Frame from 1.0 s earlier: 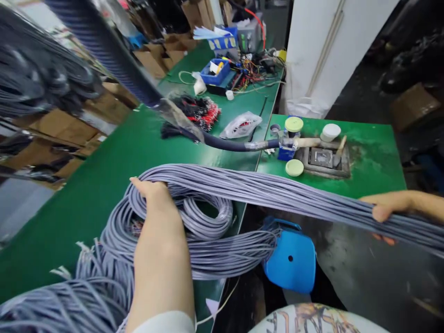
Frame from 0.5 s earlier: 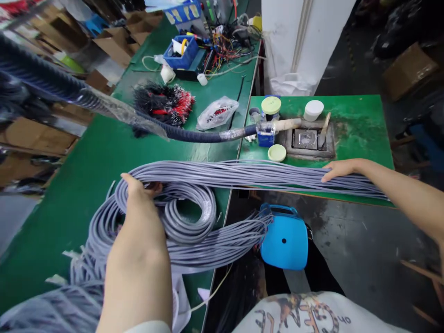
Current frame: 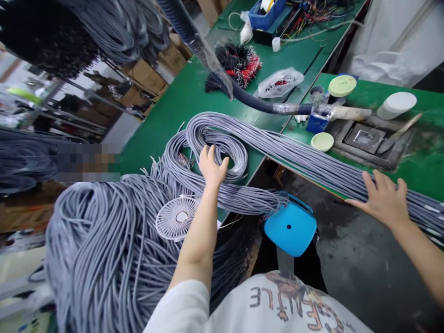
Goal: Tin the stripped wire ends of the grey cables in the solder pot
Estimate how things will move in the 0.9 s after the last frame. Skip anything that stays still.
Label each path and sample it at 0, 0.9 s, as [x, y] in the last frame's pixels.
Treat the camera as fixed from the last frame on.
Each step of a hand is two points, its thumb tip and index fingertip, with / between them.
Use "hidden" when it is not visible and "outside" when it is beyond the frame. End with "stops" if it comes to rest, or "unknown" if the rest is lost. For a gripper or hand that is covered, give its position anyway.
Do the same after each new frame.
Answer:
left hand: [227, 160]/[213, 146] [276, 192]/[269, 194]

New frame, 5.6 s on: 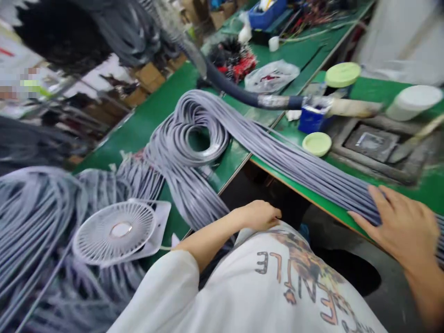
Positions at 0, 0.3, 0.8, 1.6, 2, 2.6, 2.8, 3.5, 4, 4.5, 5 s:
bundle of grey cables: [243, 128] [240, 130] [234, 124] [240, 131] [240, 133] [244, 133] [242, 134] [242, 130] stops
single grey cable: hidden hidden hidden hidden hidden hidden hidden [267, 175] [261, 171] stops
left hand: [276, 224]/[277, 223] [320, 175]/[320, 169] [291, 150]/[283, 153] [302, 151]/[298, 155] [338, 208]/[344, 204] [367, 194]/[372, 191] [352, 213]/[359, 211] [338, 257]/[339, 251] [342, 205]/[336, 197] [353, 205]/[352, 205] [342, 203]/[345, 204]

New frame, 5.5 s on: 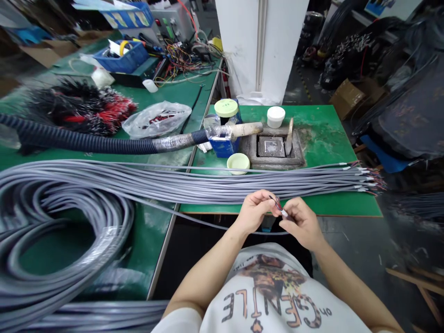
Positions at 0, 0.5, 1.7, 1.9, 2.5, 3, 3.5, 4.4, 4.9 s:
single grey cable: [191, 218] [190, 222] [186, 219] [194, 220] [195, 217] [197, 217] [199, 217] [189, 217] [186, 226]
left hand: [277, 202]/[275, 204] [281, 202]/[278, 205] [237, 187]/[237, 187] [256, 200]/[257, 193] [255, 200]/[258, 193] [255, 197]/[257, 193] [255, 198]/[258, 192] [253, 198]/[257, 193] [276, 195]/[277, 189]
right hand: [280, 220]/[285, 215] [287, 205]/[284, 205] [240, 156]/[249, 159] [237, 157]/[244, 160] [253, 144]/[258, 146] [277, 142]/[281, 146] [277, 144]/[281, 147] [281, 150]/[286, 154] [278, 191]/[284, 200]

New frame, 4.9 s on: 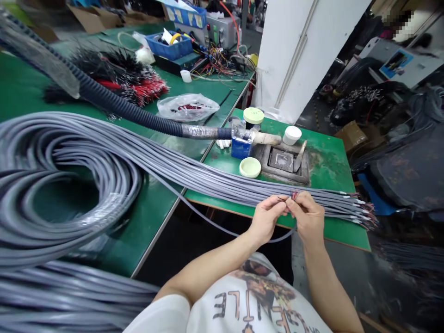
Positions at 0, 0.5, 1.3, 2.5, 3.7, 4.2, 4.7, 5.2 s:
single grey cable: [197, 212] [198, 212] [196, 211] [185, 214] [191, 206] [200, 200] [199, 201] [195, 197]
left hand: [287, 204]/[287, 199] [284, 204]/[288, 211] [286, 217]/[289, 214] [274, 220]/[280, 210] [265, 211]/[269, 198] [268, 214]/[271, 200] [269, 213]/[270, 196] [267, 208]/[272, 200]
right hand: [289, 201]/[292, 211] [282, 219]/[276, 219] [285, 204]/[281, 206] [293, 166]/[287, 164] [252, 145]/[254, 149] [301, 138]/[300, 142] [296, 142]/[295, 145] [298, 143]/[295, 146]

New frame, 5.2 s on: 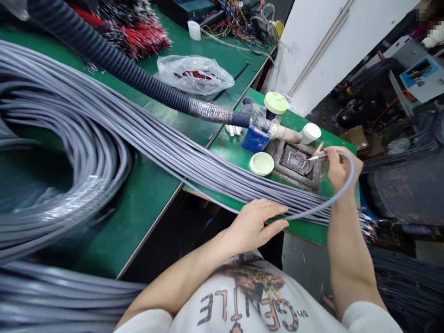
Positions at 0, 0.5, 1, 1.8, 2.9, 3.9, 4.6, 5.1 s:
single grey cable: [198, 191] [204, 213] [212, 218] [212, 214] [204, 211] [198, 194] [207, 205] [224, 220]
left hand: [287, 224]/[290, 212] [293, 217]/[295, 226] [302, 232]/[292, 233] [298, 229]/[288, 228] [293, 220]/[294, 217] [284, 215]/[287, 214] stops
right hand: [328, 151]/[321, 153] [300, 252]/[293, 249] [293, 244]/[289, 249] [288, 233]/[288, 238] [309, 197]/[308, 202] [298, 164]/[303, 167] [316, 189]/[318, 201] [326, 219]/[325, 234]

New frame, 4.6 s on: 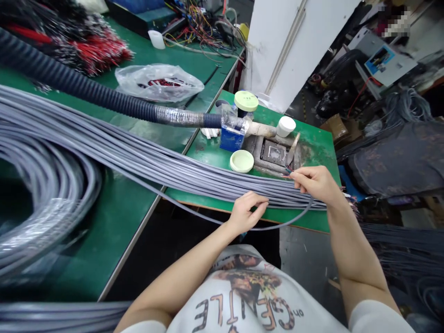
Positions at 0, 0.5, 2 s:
single grey cable: [180, 205] [196, 216] [197, 219]
left hand: [266, 205]/[270, 204] [267, 206]/[269, 204] [294, 226]/[288, 224]
right hand: [291, 175]/[295, 187] [303, 201]/[305, 215] [287, 239]/[281, 244]

